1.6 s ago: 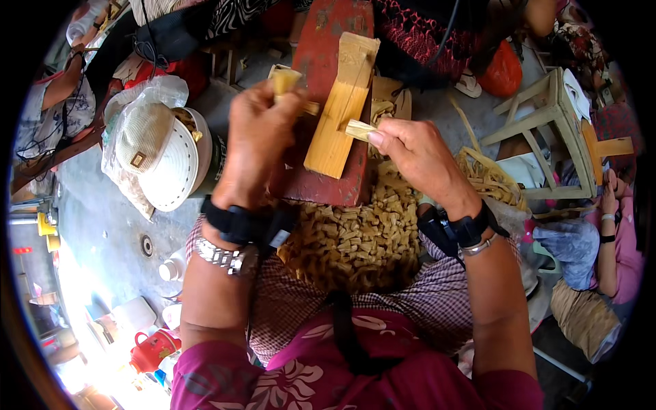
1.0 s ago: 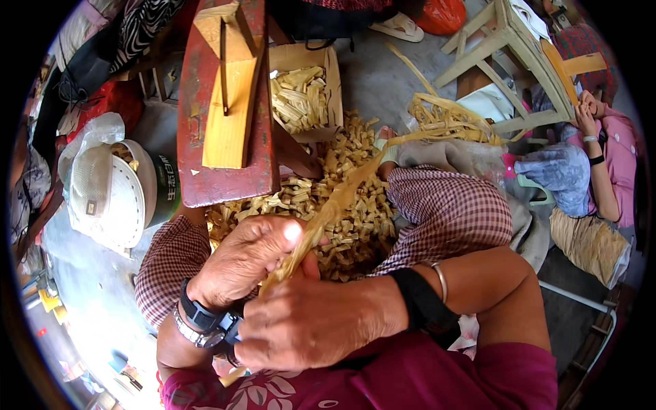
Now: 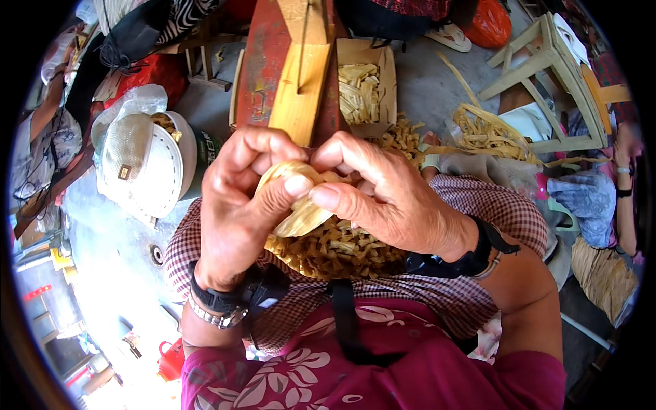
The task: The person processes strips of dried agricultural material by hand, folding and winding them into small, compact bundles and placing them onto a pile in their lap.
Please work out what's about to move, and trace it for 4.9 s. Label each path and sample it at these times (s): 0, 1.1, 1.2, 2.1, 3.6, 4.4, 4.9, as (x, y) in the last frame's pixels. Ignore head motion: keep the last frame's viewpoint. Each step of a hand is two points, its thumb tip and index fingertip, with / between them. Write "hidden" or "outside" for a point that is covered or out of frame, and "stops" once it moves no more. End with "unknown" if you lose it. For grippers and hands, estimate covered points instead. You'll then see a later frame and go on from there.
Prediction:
long dried yellow strip: (302, 210) (292, 200) (285, 198) (278, 180) (361, 178) (430, 151) (423, 153)
left hand: (304, 177)/(293, 151) (230, 137)/(321, 153) (222, 139)/(312, 151) (309, 180)/(304, 171) (315, 200)/(330, 225) (298, 176)/(285, 161) (288, 158)/(287, 144)
right hand: (318, 194)/(316, 177) (342, 185)/(349, 183) (348, 181)/(357, 182) (319, 195)/(316, 186) (282, 307)/(299, 291) (326, 151)/(321, 143) (326, 171)/(324, 157)

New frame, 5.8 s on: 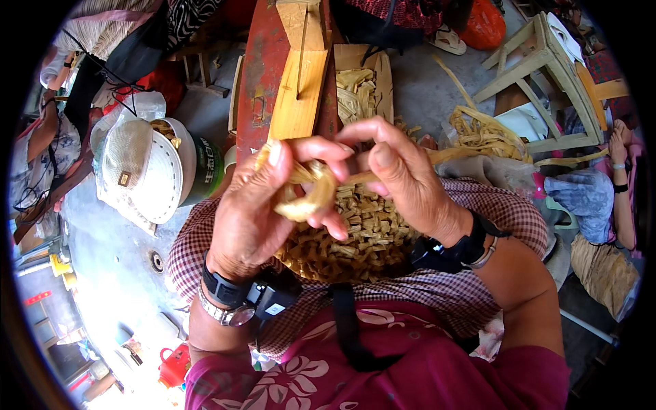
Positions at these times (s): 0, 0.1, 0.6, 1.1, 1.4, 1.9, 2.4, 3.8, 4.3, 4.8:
long dried yellow strip: (323, 190) (340, 168) (315, 171) (298, 172) (303, 94) (339, 99) (331, 96) (430, 162) (444, 151) (458, 149)
left hand: (265, 136)/(339, 150) (245, 130)/(314, 139) (256, 137)/(301, 139) (236, 149)/(240, 148) (241, 79)/(245, 82) (263, 112)/(265, 134) (289, 121)/(273, 91) (339, 204)/(351, 213) (282, 210)/(271, 199) (275, 202)/(265, 196)
right hand: (366, 144)/(352, 155) (370, 146)/(369, 164) (331, 185)/(328, 189) (332, 181)/(345, 192) (343, 94)/(358, 120) (354, 104)/(361, 128) (315, 117)/(329, 80) (301, 341)/(275, 317) (318, 164)/(320, 165) (300, 206)/(322, 189)

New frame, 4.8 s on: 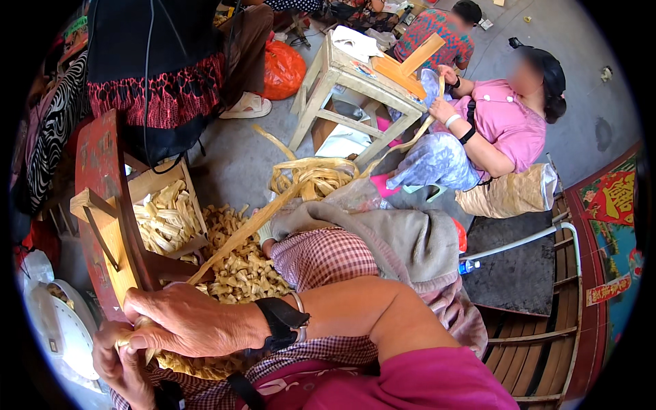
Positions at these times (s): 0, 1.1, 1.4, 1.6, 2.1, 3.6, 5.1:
long dried yellow strip: (234, 240) (243, 242) (243, 241) (238, 230) (242, 241) (143, 311) (223, 266)
left hand: (130, 341)/(128, 337) (123, 334)/(125, 289) (92, 323)/(116, 312) (72, 321)/(91, 310) (93, 307)/(113, 300) (138, 325)/(143, 326) (144, 334)/(127, 324)
right hand: (135, 342)/(150, 322) (139, 325)/(133, 297) (143, 294)/(151, 288) (145, 283)/(162, 282) (152, 306)/(163, 303) (148, 322)/(159, 316) (146, 340)/(141, 321)

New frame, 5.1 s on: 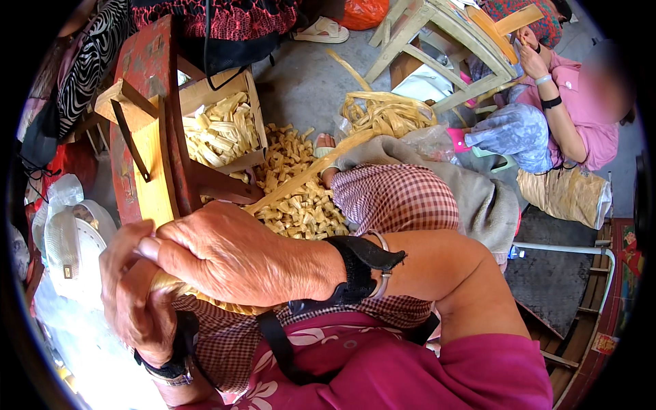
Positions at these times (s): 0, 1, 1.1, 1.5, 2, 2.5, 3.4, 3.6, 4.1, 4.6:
long dried yellow strip: (287, 188) (191, 268) (188, 264) (172, 231) (183, 228) (148, 209) (246, 206) (271, 238) (203, 200) (253, 196)
left hand: (165, 268)/(146, 254) (166, 252)/(181, 212) (144, 250)/(193, 221) (86, 243)/(129, 223) (148, 225)/(160, 223) (102, 220)/(101, 214) (177, 257)/(195, 269) (212, 245)/(253, 275) (124, 286)/(143, 266) (160, 274)/(152, 261)
right hand: (167, 276)/(166, 250) (179, 234)/(178, 213) (182, 225)/(177, 201) (211, 200)/(222, 204) (198, 236)/(204, 233) (174, 204)/(202, 203) (174, 320)/(173, 303) (211, 382)/(210, 368) (158, 366)/(167, 341) (147, 254)/(172, 252)

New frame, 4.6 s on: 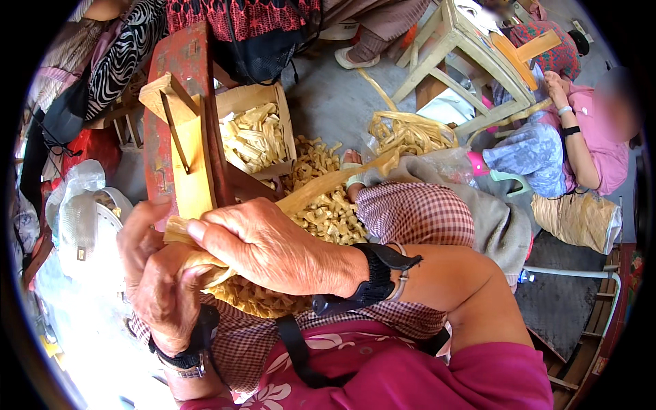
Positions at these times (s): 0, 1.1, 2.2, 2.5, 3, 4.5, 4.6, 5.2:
long dried yellow strip: (302, 197) (301, 190) (210, 232) (196, 206) (220, 157) (301, 326) stops
left hand: (202, 260)/(192, 248) (210, 242)/(212, 190) (169, 215)/(178, 223) (141, 198)/(141, 204) (155, 154)/(160, 161) (296, 327)/(305, 331) (299, 333)/(301, 340) (288, 324)/(279, 324)
right hand: (191, 239)/(211, 242) (210, 232)/(204, 223) (228, 232)/(234, 228) (229, 203)/(252, 212) (239, 156)/(258, 161) (306, 320)/(289, 307) (291, 310)/(280, 304) (285, 314)/(292, 307)

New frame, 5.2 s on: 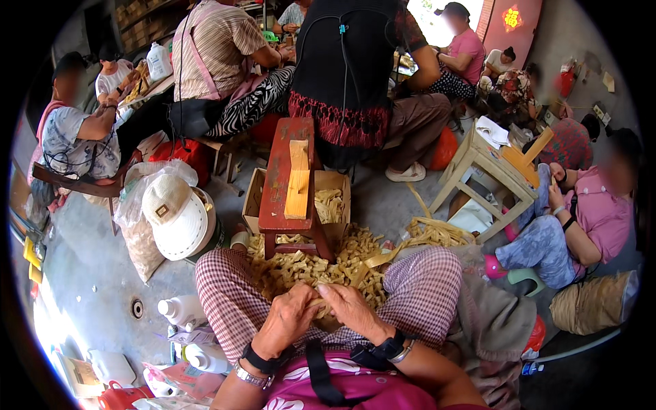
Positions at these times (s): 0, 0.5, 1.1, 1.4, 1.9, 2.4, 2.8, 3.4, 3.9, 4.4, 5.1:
long dried yellow strip: (326, 305) (315, 307) (328, 309) (327, 301) (326, 303) (334, 310) (328, 311) (314, 303) (319, 294) (318, 300) (313, 206)
left hand: (317, 305)/(313, 298) (309, 296)/(316, 288) (332, 311)/(337, 284) (342, 315)/(330, 274) (340, 308)/(323, 267) (335, 297)/(332, 271) (313, 291)/(332, 290) (297, 281)/(326, 289) (272, 262)/(303, 268) (310, 282)/(311, 288) (282, 192)/(282, 198)
right hand: (321, 289)/(323, 299) (321, 297)/(321, 294) (336, 291)/(330, 297) (336, 290)/(330, 299) (338, 288)/(331, 298) (335, 287)/(331, 290) (338, 284)/(339, 272) (339, 288)/(334, 291) (337, 301)/(343, 302) (331, 307)/(330, 301) (337, 209)/(345, 218)

